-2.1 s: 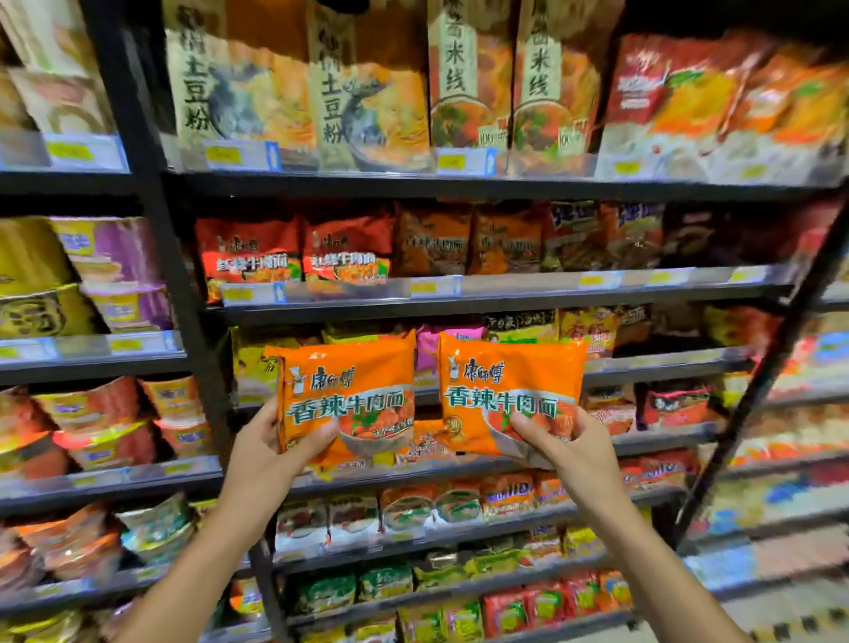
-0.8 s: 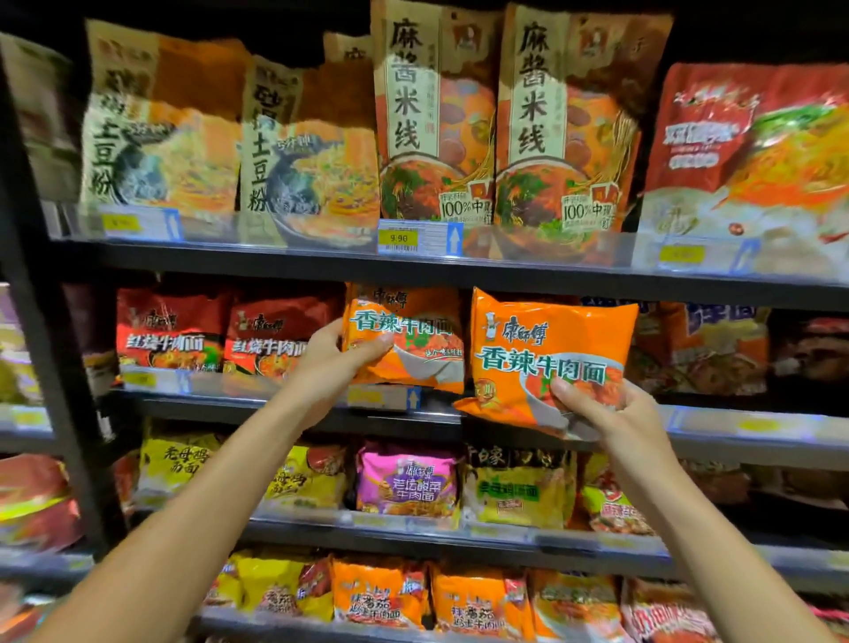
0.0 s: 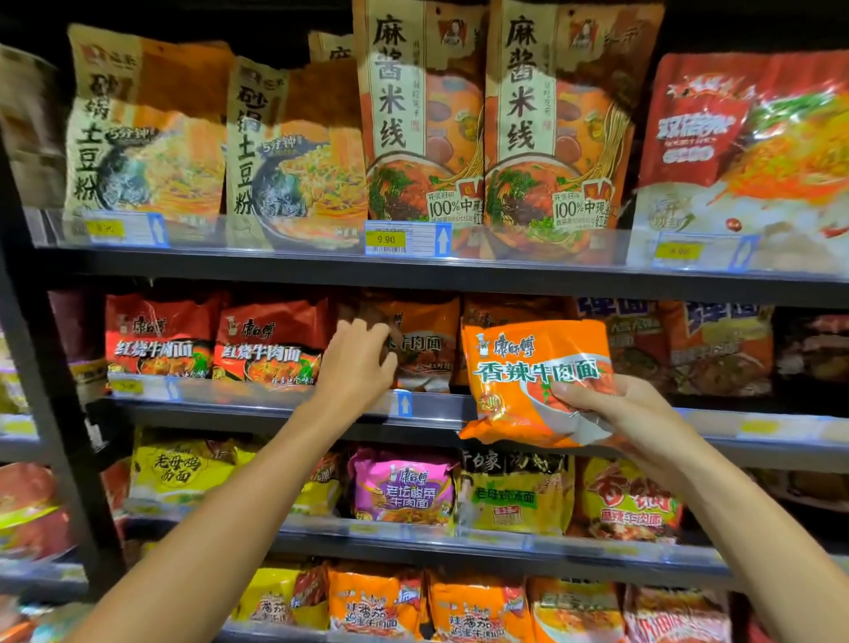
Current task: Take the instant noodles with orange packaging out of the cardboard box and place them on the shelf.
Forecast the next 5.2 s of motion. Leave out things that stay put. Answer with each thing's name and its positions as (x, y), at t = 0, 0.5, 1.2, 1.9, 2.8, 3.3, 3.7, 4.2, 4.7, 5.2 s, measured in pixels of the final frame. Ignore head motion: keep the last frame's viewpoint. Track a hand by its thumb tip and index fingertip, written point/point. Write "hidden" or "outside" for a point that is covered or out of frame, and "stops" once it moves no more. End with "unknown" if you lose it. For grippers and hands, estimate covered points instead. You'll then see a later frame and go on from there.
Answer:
orange instant noodle packet: (409, 342) (391, 343) (391, 343) (391, 343) (391, 343) (391, 343) hidden hidden hidden hidden
orange instant noodle packet: (540, 381) (495, 338) (505, 350) (510, 347) (510, 347) hidden hidden hidden hidden hidden
left hand: (393, 350)/(383, 347) (444, 402)/(452, 359) (440, 408)/(434, 366) (432, 399)/(421, 368) (364, 432)/(357, 403) outside unknown
right hand: (556, 391)/(547, 388) (509, 346)/(527, 371) (492, 366)/(501, 344) (492, 385)/(482, 361) (442, 415)/(433, 380) outside outside outside outside outside

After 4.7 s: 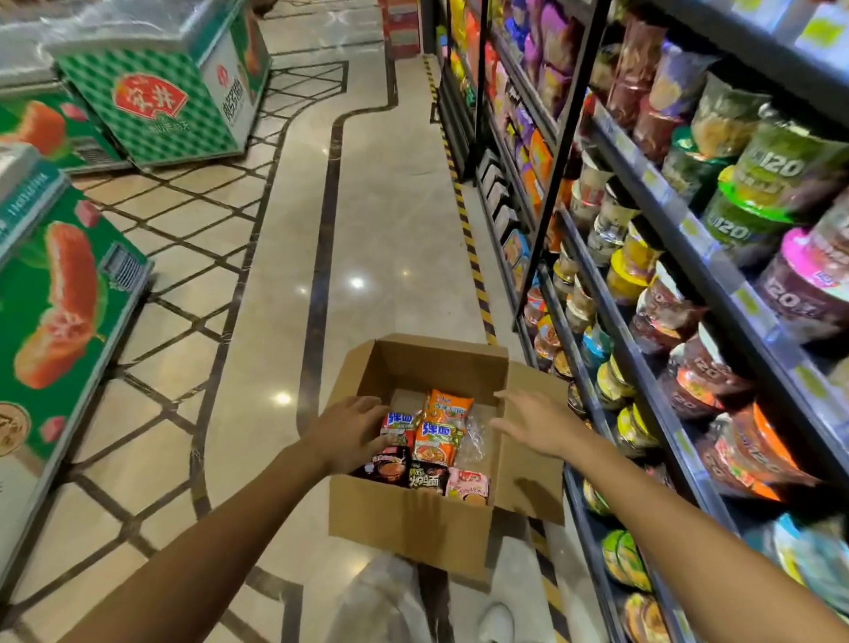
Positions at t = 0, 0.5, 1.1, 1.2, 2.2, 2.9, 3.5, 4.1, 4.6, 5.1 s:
orange instant noodle packet: (448, 407) (448, 407) (448, 407) (448, 407) (424, 397) (411, 401) (402, 370) (379, 288) (426, 270) (547, 556)
orange instant noodle packet: hidden hidden (428, 389) (428, 389) (428, 389) (435, 397) (435, 366) (428, 264) (482, 276) hidden
left hand: (399, 433)/(391, 405) (398, 373)/(402, 359) (433, 406)/(433, 396) (436, 410)/(433, 399) (421, 401)/(418, 400) (414, 403)/(409, 401) (402, 377)/(399, 369) (377, 296)/(370, 284) (416, 285)/(419, 265) (518, 581)/(530, 520)
right hand: (488, 420)/(498, 391) (460, 372)/(464, 365) (462, 418)/(467, 407) (460, 423)/(464, 412) (453, 418)/(461, 413) (434, 408)/(442, 410) (440, 385)/(452, 382) (459, 307)/(465, 303) (541, 338)/(557, 335) outside

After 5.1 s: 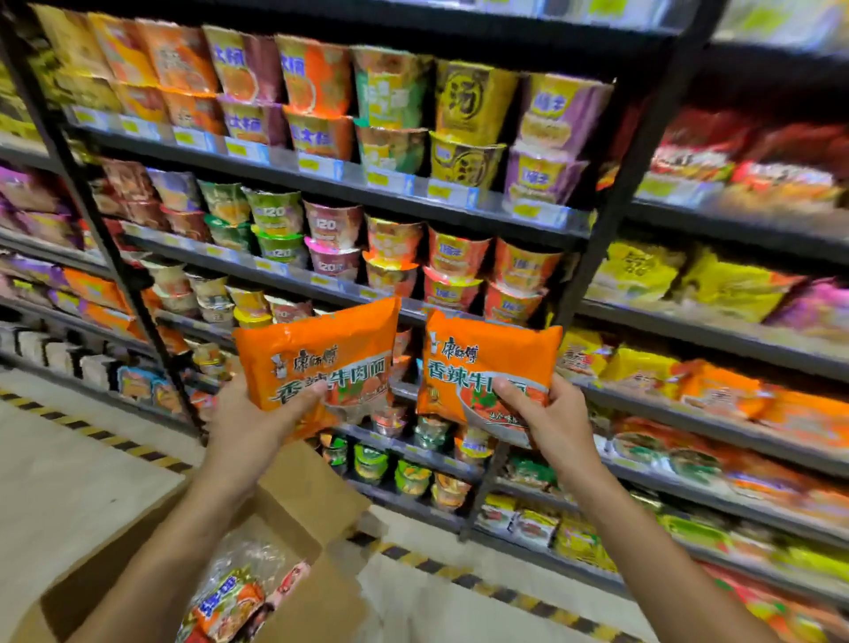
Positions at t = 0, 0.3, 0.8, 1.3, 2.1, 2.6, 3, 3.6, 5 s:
orange instant noodle packet: (322, 367) (516, 343) (753, 288) outside outside outside outside stops
orange instant noodle packet: (487, 377) (793, 414) outside outside outside outside outside outside outside
left hand: (324, 388)/(305, 363) (526, 368)/(502, 337) (773, 308)/(736, 281) outside outside outside outside outside (721, 343)/(657, 317)
right hand: (499, 380)/(505, 367) (743, 411)/(752, 396) outside outside outside outside outside outside (798, 318)/(749, 289)

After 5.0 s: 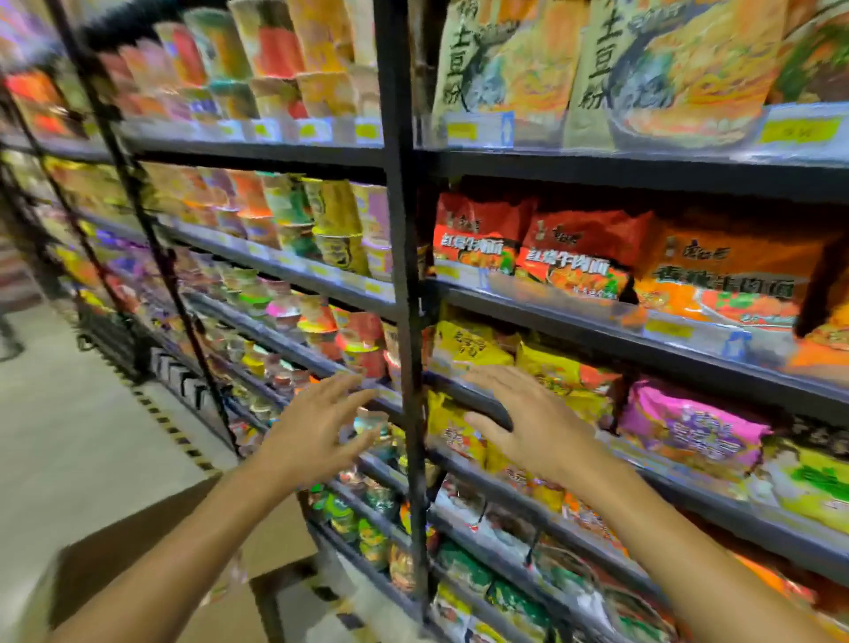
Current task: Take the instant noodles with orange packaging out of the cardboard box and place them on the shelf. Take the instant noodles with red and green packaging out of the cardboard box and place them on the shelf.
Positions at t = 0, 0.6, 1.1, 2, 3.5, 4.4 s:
red and green instant noodle packet: hidden (138, 641) (138, 641) (138, 641) (132, 617) (105, 561)
orange and green instant noodle packet: hidden (189, 610) (189, 610) (189, 610) (188, 610) (167, 558)
left hand: (378, 428)/(375, 395) outside outside (68, 562)/(70, 555) (129, 624)/(117, 625) (104, 564)/(89, 569)
right hand: (467, 415)/(464, 379) (130, 506)/(173, 483) (107, 494)/(121, 474) (146, 515)/(154, 503) (189, 618)/(212, 594) (175, 559)/(186, 555)

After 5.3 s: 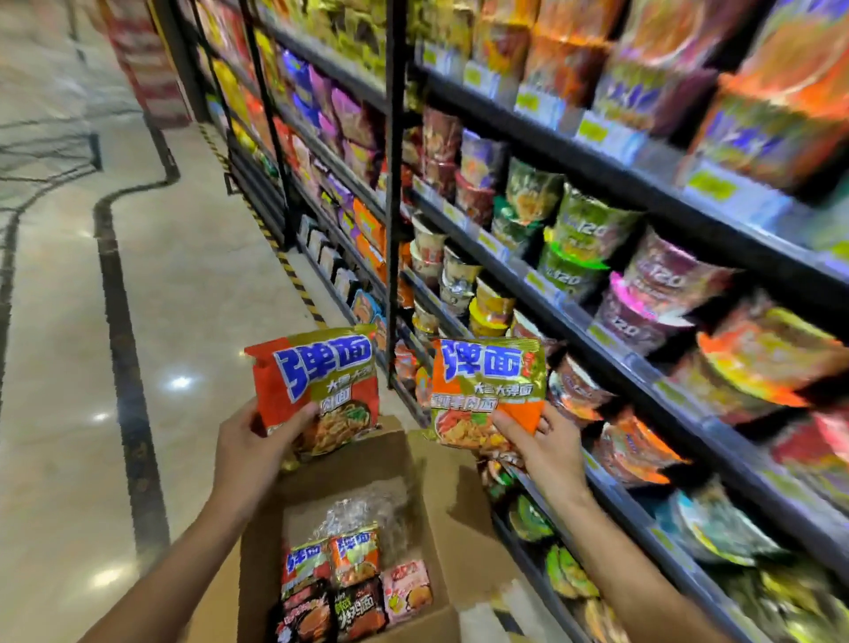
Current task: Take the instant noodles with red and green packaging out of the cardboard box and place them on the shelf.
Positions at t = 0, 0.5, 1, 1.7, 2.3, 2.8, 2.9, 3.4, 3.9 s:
red and green instant noodle packet: (318, 392) (626, 466) hidden hidden hidden hidden hidden hidden hidden
orange and green instant noodle packet: (487, 394) outside hidden hidden hidden hidden hidden hidden hidden
left hand: (314, 411)/(298, 391) (608, 501)/(602, 471) unknown
right hand: (495, 422)/(503, 406) outside unknown

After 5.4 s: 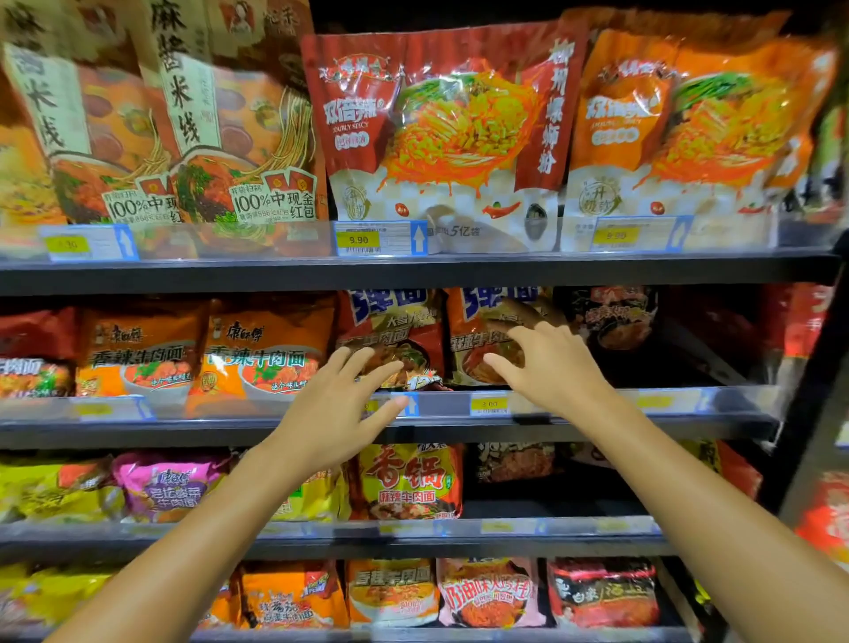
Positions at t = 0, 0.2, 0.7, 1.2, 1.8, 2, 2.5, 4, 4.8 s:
left hand: (400, 396)/(397, 358) (381, 409)/(383, 368) outside/(13, 509) unknown
right hand: (488, 352)/(510, 334) (483, 369)/(483, 338) (160, 524)/(177, 462) outside unknown

